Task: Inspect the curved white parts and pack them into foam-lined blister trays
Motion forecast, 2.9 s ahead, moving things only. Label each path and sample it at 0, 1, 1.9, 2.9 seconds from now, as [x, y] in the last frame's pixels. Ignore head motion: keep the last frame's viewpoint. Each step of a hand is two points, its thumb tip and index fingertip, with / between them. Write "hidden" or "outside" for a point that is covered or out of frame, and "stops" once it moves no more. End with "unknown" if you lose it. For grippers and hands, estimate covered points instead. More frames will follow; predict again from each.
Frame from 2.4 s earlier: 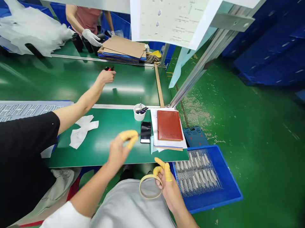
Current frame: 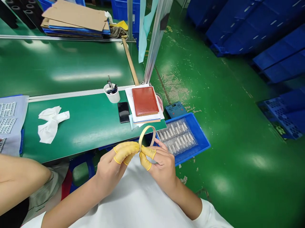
roll of yellowish tape: [147, 137] [146, 141] [141, 143] [136, 141]
left hand: [132, 151]/[138, 148] [131, 151]/[140, 152] [129, 152]/[130, 151] [116, 140]/[115, 137]
right hand: [142, 152]/[135, 151] [138, 153]/[136, 151] [139, 136]/[140, 139] [131, 141]/[132, 135]

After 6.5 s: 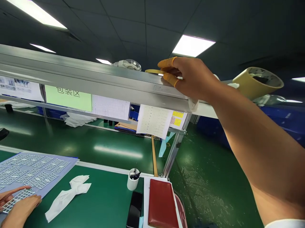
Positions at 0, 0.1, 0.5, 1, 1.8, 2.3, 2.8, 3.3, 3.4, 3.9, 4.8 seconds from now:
right hand: [165, 73]/[162, 65] [168, 73]/[168, 57] [106, 198]/[102, 189] unknown

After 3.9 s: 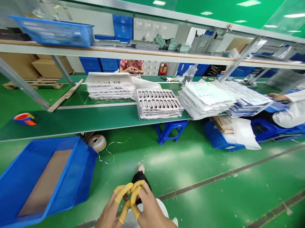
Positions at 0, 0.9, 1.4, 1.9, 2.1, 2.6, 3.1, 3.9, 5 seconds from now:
short strip of yellowish tape: hidden hidden hidden hidden [129, 100] [133, 93] [133, 92] hidden hidden
left hand: [123, 202]/[129, 184] [142, 125]/[145, 116] [126, 111]/[127, 106] [127, 110]/[126, 112] [126, 96]/[126, 98] [129, 93]/[131, 90] [128, 94]/[131, 90] [130, 80]/[130, 78] [129, 81]/[129, 81]
right hand: [135, 200]/[132, 201] [147, 123]/[145, 121] [131, 111]/[128, 109] [133, 99]/[132, 99] [138, 97]/[137, 98] [134, 90]/[136, 93] [132, 89]/[135, 94] [140, 83]/[139, 84] [135, 84]/[137, 82]

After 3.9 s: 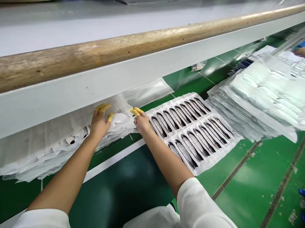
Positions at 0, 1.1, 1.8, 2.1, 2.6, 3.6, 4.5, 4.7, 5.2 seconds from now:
left hand: [111, 113]/[110, 105] [110, 115]/[108, 109] [110, 116]/[109, 110] [110, 115]/[108, 110] [110, 115]/[108, 110] [118, 138]/[115, 127] [147, 224]/[152, 213] outside outside
right hand: [134, 108]/[133, 108] [124, 112]/[127, 104] [124, 109]/[126, 101] [127, 106]/[125, 101] [120, 110]/[124, 105] [152, 126]/[147, 130] [169, 198]/[160, 197] outside/[180, 219] outside

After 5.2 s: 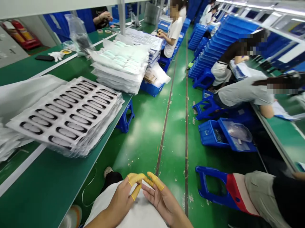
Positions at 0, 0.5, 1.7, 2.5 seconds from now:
left hand: [136, 184]/[143, 175] [160, 156]/[166, 154] [200, 103]/[204, 102] [217, 69]/[214, 74]
right hand: [152, 175]/[148, 172] [168, 155]/[165, 154] [210, 97]/[202, 99] [228, 74]/[219, 73]

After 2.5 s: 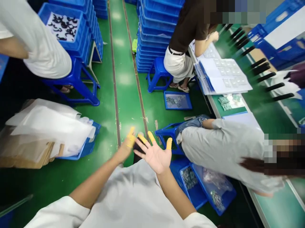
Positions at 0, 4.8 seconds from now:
left hand: [137, 143]/[141, 133] outside
right hand: [170, 136]/[149, 131] outside

